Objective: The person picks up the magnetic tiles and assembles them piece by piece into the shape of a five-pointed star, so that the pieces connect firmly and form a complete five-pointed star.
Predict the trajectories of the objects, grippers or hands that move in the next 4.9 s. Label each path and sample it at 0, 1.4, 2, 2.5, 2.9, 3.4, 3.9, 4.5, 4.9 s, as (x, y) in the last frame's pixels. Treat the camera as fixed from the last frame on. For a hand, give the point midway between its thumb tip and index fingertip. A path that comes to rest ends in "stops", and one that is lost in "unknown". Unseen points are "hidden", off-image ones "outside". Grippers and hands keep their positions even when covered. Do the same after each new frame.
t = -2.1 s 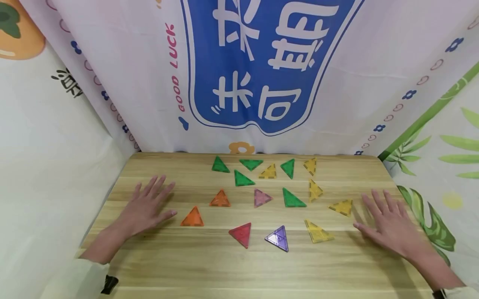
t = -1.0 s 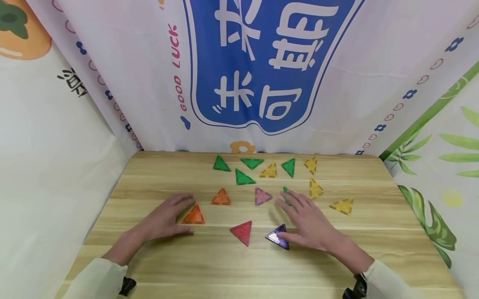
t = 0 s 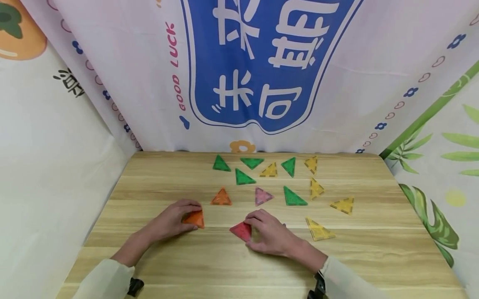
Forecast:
orange triangular magnetic tile: (196, 218) (222, 225) (227, 224) (228, 225) (231, 226) (241, 220) (240, 220) (244, 221) (244, 220)
purple triangular magnetic tile: hidden hidden (279, 235) (276, 233) (261, 233) (255, 234) (249, 243) (243, 247) (243, 246)
pink triangular magnetic tile: (262, 196) (262, 196) (262, 196) (262, 196) (262, 196) (262, 196) (262, 196) (261, 197) (261, 206)
left hand: (194, 218) (224, 227) (228, 228) (228, 227) (230, 229) (232, 229) (229, 233) stops
right hand: (239, 233) (240, 226) (274, 237) (271, 235) (257, 231) (252, 235) (251, 232) (250, 199) (249, 207)

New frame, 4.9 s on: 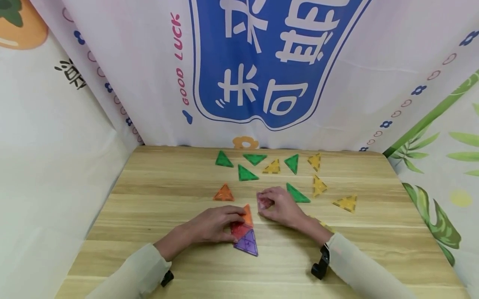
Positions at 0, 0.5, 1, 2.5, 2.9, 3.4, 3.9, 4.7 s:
orange triangular magnetic tile: (247, 217) (246, 215) (246, 215) (241, 218) (243, 217) (241, 215) (243, 215) (232, 211)
red triangular magnetic tile: (240, 231) (239, 230) (239, 229) (233, 233) (234, 232) (232, 229) (232, 229) (222, 221)
purple triangular magnetic tile: (248, 243) (247, 243) (247, 242) (241, 246) (242, 245) (240, 242) (239, 242) (224, 237)
pink triangular magnetic tile: (263, 203) (256, 214) (255, 216) (253, 216) (251, 215) (252, 213) (253, 213) (243, 211)
orange triangular magnetic tile: (225, 194) (225, 194) (225, 194) (238, 193) (263, 211) (264, 229) (260, 226) (247, 226)
left hand: (235, 230) (234, 230) (234, 229) (228, 231) (229, 231) (227, 228) (227, 228) (217, 221)
right hand: (252, 204) (247, 215) (242, 201) (237, 193) (261, 210) (263, 229) (258, 227) (242, 222)

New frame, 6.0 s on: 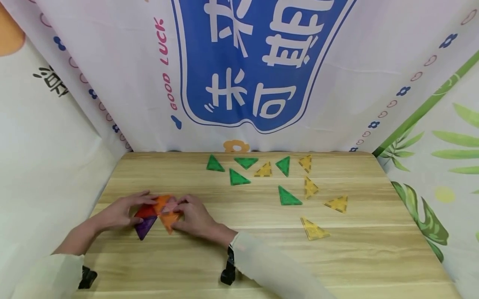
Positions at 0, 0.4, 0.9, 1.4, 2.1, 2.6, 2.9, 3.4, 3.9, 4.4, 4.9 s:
green triangular magnetic tile: (214, 164) (214, 164) (214, 164) (214, 164) (214, 166) (215, 165) (215, 165) (210, 168) (209, 180) (214, 199) (213, 202)
yellow triangular magnetic tile: (313, 230) (313, 230) (313, 230) (313, 230) (313, 230) (313, 231) (312, 230) (306, 228) (279, 223) (249, 216) (229, 210)
left hand: (145, 212) (152, 207) (173, 189) (194, 177) (208, 166) (212, 166) (212, 165) (207, 169) (205, 183) (210, 203) (210, 206)
right hand: (166, 218) (172, 217) (224, 223) (281, 224) (302, 230) (304, 233) (304, 232) (300, 231) (275, 224) (245, 217) (226, 210)

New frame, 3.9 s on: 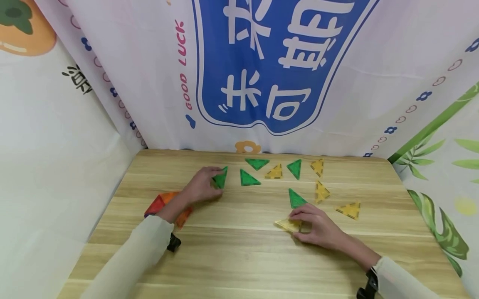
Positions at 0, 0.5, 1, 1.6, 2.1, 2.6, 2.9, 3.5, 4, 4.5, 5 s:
green triangular magnetic tile: (221, 179) (225, 198) (225, 201) (224, 202) (215, 198) (214, 195) (212, 204) stops
yellow triangular magnetic tile: (290, 225) (260, 216) (240, 210) (234, 206) (224, 202) (224, 199) (222, 203) stops
left hand: (217, 182) (220, 202) (220, 205) (219, 205) (211, 202) (214, 195) (223, 185) (229, 179) (234, 177) stops
right hand: (284, 226) (255, 218) (236, 210) (231, 207) (222, 203) (233, 201) (257, 201) (314, 205) (339, 209) (344, 213) (344, 214)

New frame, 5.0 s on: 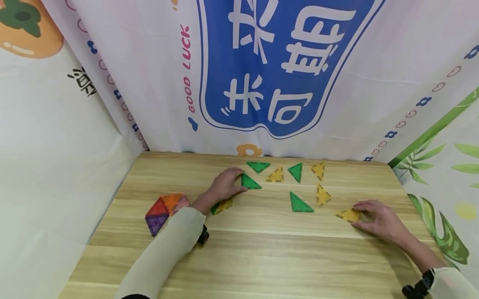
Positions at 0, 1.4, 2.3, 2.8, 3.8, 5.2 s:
green triangular magnetic tile: (249, 183) (252, 198) stops
yellow triangular magnetic tile: (350, 216) (273, 204) (262, 199) stops
left hand: (239, 180) (243, 193) (242, 196) (244, 178) (250, 167) (249, 170)
right hand: (345, 217) (267, 201) (256, 200) (275, 198) (311, 197) (318, 206)

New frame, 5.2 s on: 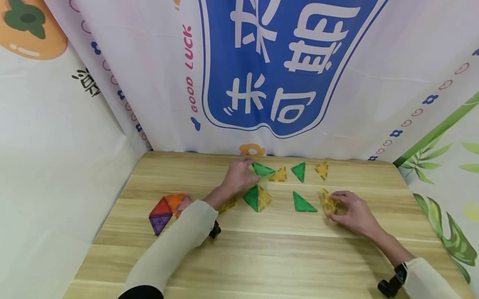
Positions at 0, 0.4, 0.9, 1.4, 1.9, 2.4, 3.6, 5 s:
green triangular magnetic tile: (262, 170) (279, 196) (289, 232) (296, 245) stops
yellow triangular magnetic tile: (329, 203) (326, 216) (319, 232) (311, 241) (310, 245) stops
yellow triangular magnetic tile: (323, 170) (323, 170) (323, 170) (323, 170) (323, 170) (323, 170) (322, 170) (331, 176)
left hand: (251, 170) (267, 194) (280, 225) (286, 237) (288, 241) (283, 223) (276, 176) (278, 174)
right hand: (322, 206) (320, 220) (315, 237) (305, 246) (301, 251) (308, 229) (318, 170) (321, 174)

